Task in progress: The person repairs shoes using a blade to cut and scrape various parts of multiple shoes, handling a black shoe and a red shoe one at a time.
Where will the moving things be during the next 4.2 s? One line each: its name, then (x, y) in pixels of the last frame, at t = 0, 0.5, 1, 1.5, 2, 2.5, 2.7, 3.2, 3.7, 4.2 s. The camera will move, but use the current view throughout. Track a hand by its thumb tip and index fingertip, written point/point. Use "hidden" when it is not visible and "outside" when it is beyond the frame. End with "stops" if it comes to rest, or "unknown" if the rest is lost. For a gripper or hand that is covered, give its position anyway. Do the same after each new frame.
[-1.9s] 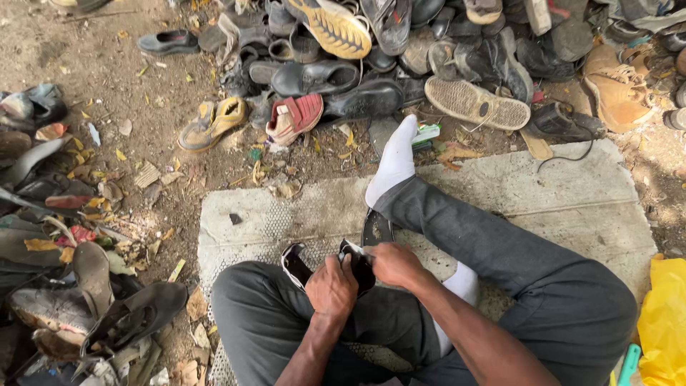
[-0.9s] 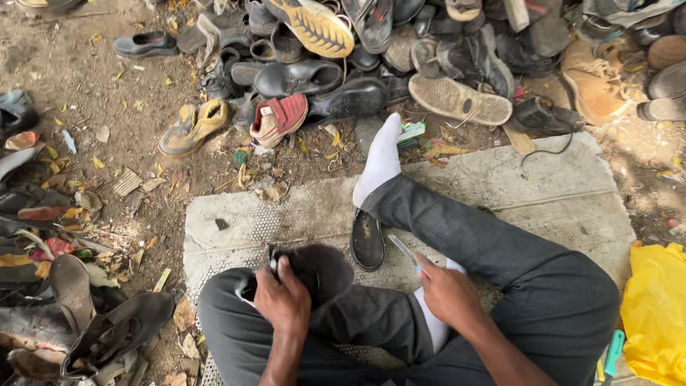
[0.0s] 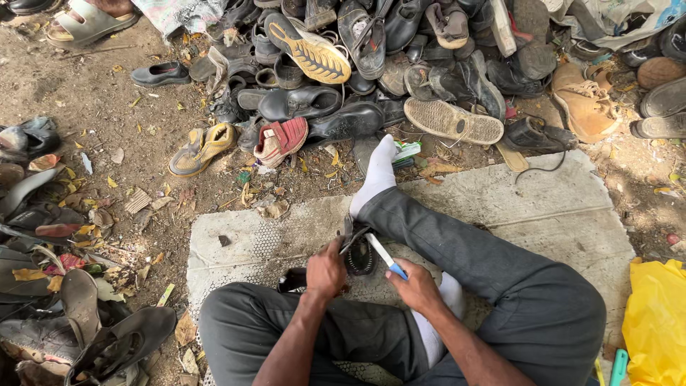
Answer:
blue-handled knife: (387, 257) (381, 243) (631, 147) (368, 86) (359, 247) (392, 228) (385, 236) (355, 250) (357, 255) (352, 258)
dark shoe upper with pale lining: (295, 280) (72, 313) (54, 321) stops
black shoe sole: (358, 249) (361, 241) (644, 35) hidden hidden hidden hidden hidden hidden hidden
black lace-up shoe: (345, 122) (345, 122) (345, 122) (337, 106) (326, 225) (345, 254) (349, 249) (347, 230) (342, 232) (340, 231)
left hand: (333, 253)/(340, 240) (91, 288)/(102, 281) (306, 234)/(299, 228) (308, 228)/(304, 230) (309, 222)/(289, 210) (328, 261)/(319, 238) (330, 258)/(320, 246) (340, 242)/(331, 234) (336, 255)/(332, 257) (337, 257)/(336, 255)
right hand: (387, 273)/(390, 265) (366, 260)/(373, 265) (574, 139)/(571, 132) (362, 118)/(376, 107) (338, 262)/(351, 267) (386, 247)/(398, 243) (381, 251)/(389, 253) (365, 269)/(371, 270) (367, 270)/(377, 270) (362, 277)/(369, 274)

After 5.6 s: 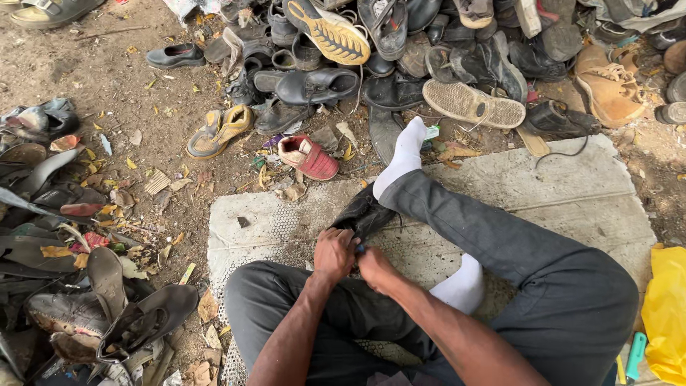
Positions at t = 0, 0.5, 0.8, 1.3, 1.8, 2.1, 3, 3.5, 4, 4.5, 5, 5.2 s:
blue-handled knife: (361, 248) (379, 274) (409, 287) (409, 284) (399, 287) (403, 286) (412, 283) (399, 243) (400, 249) (384, 260) (382, 259) (374, 251)
black lace-up shoe: (364, 216) (382, 222) (397, 227) (403, 229) (410, 228) (414, 232) (416, 231) (343, 229) (341, 237) (335, 236) (340, 234) (342, 234)
left hand: (357, 241)/(349, 243) (382, 241)/(376, 242) (409, 242)/(406, 247) (414, 242)/(415, 245) (418, 228)/(419, 231) (425, 231)/(427, 235) (415, 264)/(416, 258) (393, 233)/(390, 231) (388, 224)/(383, 224) (372, 214)/(368, 218) (359, 211)/(361, 213) (353, 208)/(356, 206)
right hand: (358, 263)/(358, 272) (376, 284)/(378, 296) (404, 296)/(404, 313) (401, 294)/(404, 313) (388, 296)/(387, 305) (399, 283)/(399, 286) (405, 290)/(401, 299) (402, 247)/(401, 258) (400, 255)/(407, 259) (383, 267)/(385, 279) (379, 273)/(382, 288) (376, 261)/(378, 276)

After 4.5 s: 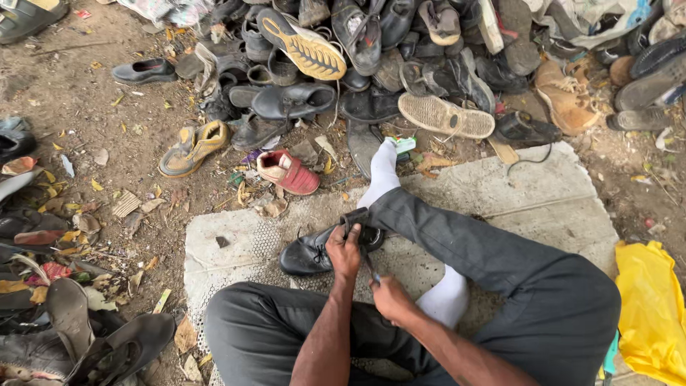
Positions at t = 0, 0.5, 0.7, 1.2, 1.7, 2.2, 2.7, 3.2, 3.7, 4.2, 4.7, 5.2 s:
blue-handled knife: (372, 270) (370, 269) (362, 261) (372, 279) (387, 249) (379, 283) (386, 272) (404, 229) (391, 202) (400, 245) (396, 220) (394, 225)
black lace-up shoe: (322, 250) (327, 247) (329, 247) (357, 240) (365, 234) (372, 235) (383, 221) (382, 209) (380, 207) (379, 207) (378, 210) (374, 214)
left hand: (358, 225)/(354, 229) (345, 222)/(347, 224) (339, 220)/(341, 217) (366, 261)/(363, 247) (380, 229)/(375, 220) (372, 223)/(370, 224) (388, 249)/(363, 216) (383, 218)/(366, 217) (381, 216)/(363, 211) stops
right hand: (371, 278)/(374, 289) (368, 284)/(372, 298) (364, 272)/(366, 286) (375, 289)/(373, 294) (388, 254)/(384, 250) (390, 289)/(391, 290) (387, 273)/(389, 272) (412, 234)/(414, 234) (399, 210)/(405, 214) (405, 254)/(413, 258) (404, 231)/(412, 236) (403, 230)/(411, 231)

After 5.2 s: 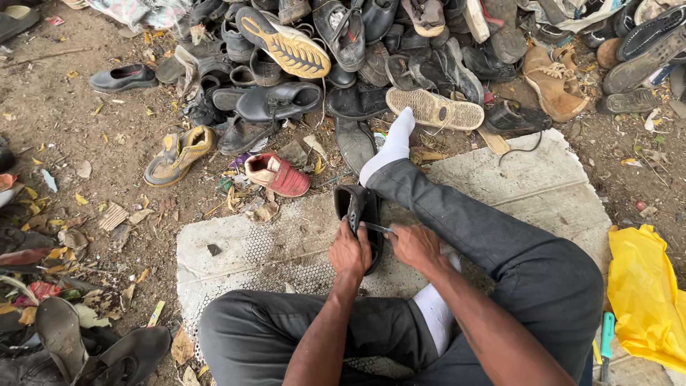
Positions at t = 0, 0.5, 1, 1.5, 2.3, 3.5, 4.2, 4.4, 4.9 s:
blue-handled knife: (379, 229) (388, 269) (381, 296) (372, 301) (351, 158) (363, 224) (348, 223) (354, 235) (339, 260)
black lace-up shoe: (359, 220) (355, 223) (356, 225) (354, 233) (342, 238) (340, 233) (327, 241) (330, 249) (305, 272)
dark grey insole: hidden hidden hidden hidden (314, 176) (146, 279) stops
left hand: (362, 225)/(344, 216) (355, 224)/(343, 221) (348, 220)/(336, 222) (329, 224)/(341, 230) (330, 231)/(328, 244) (337, 232)/(331, 240) (326, 244)/(324, 246) (320, 251)/(316, 254) (303, 285)/(305, 284)
right hand: (388, 234)/(397, 235) (396, 279)/(404, 282) (382, 310)/(387, 309) (372, 315)/(380, 317) (328, 190)/(331, 187) (371, 236)/(371, 237) (361, 248)/(361, 245) (365, 262)/(363, 258) (354, 274)/(349, 268)

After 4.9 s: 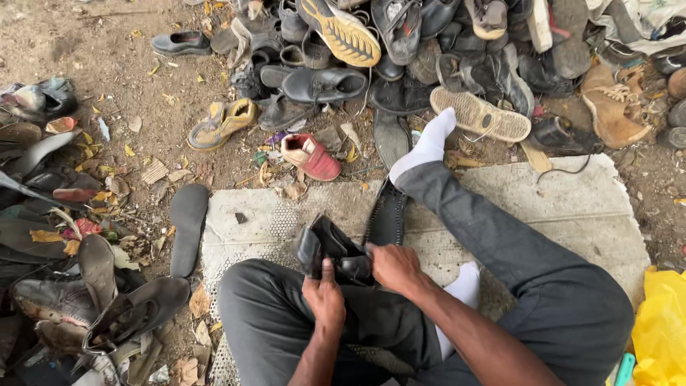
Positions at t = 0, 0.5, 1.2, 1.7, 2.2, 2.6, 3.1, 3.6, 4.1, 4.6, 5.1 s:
blue-handled knife: (367, 247) (388, 245) (377, 214) (371, 203) (382, 231) (367, 217) (372, 235) (368, 242) (365, 244) (345, 242) (374, 253)
black lace-up shoe: (332, 252) (318, 265) (323, 233) (314, 240) (314, 245) (313, 247) (311, 247) (311, 246) (307, 241) (302, 240) (258, 235)
left hand: (328, 264)/(330, 264) (316, 274)/(323, 277) (369, 229)/(362, 231) (364, 247)/(362, 254) (367, 254)/(367, 252) (364, 251)/(365, 251) (362, 248)/(361, 254) (362, 248)/(360, 252) (355, 244)/(352, 247) (345, 247)/(343, 250) (235, 243)/(241, 246)
right hand: (379, 263)/(375, 257) (405, 262)/(402, 248) (387, 224)/(386, 211) (383, 217)/(384, 209) (390, 247)/(392, 242) (380, 236)/(382, 228) (382, 249)/(384, 242) (383, 259)/(381, 248) (382, 264)/(377, 256) (368, 254)/(367, 253) (397, 277)/(395, 266)

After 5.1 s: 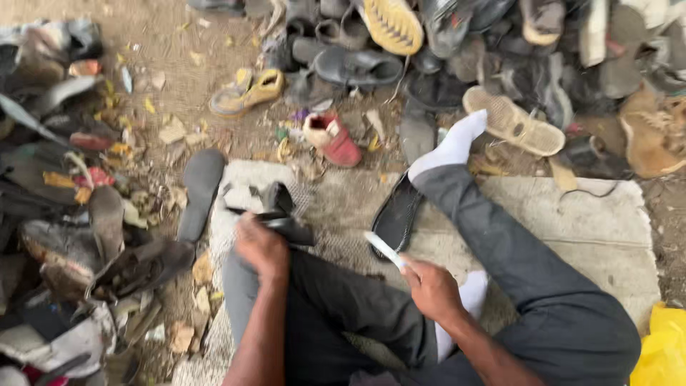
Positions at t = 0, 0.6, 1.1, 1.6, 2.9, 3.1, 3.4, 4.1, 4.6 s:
blue-handled knife: (388, 252) (406, 240) (479, 249) (493, 228) (413, 250) (399, 236) (399, 235) (396, 242) (395, 248)
black lace-up shoe: (273, 218) (77, 262) (155, 247) stops
black sole with stitched rim: (394, 218) (396, 223) (430, 261) hidden hidden hidden hidden hidden hidden
small red shoe: (332, 139) (332, 139) (339, 136) (356, 151) (398, 217) stops
left hand: (252, 221)/(257, 225) (155, 236)/(148, 234) (324, 160)/(322, 143) (341, 158)/(335, 156) (382, 235)/(382, 225) (381, 232)/(383, 222) (383, 229)/(382, 226) (382, 233)/(380, 233) (387, 232)/(383, 234)
right hand: (408, 279)/(407, 268) (393, 250)/(403, 255) (482, 259)/(470, 261) (487, 231)/(479, 231) (420, 270)/(426, 265) (410, 261)/(414, 253) (409, 262)/(414, 247) (403, 263)/(407, 248) (402, 265)/(404, 257)

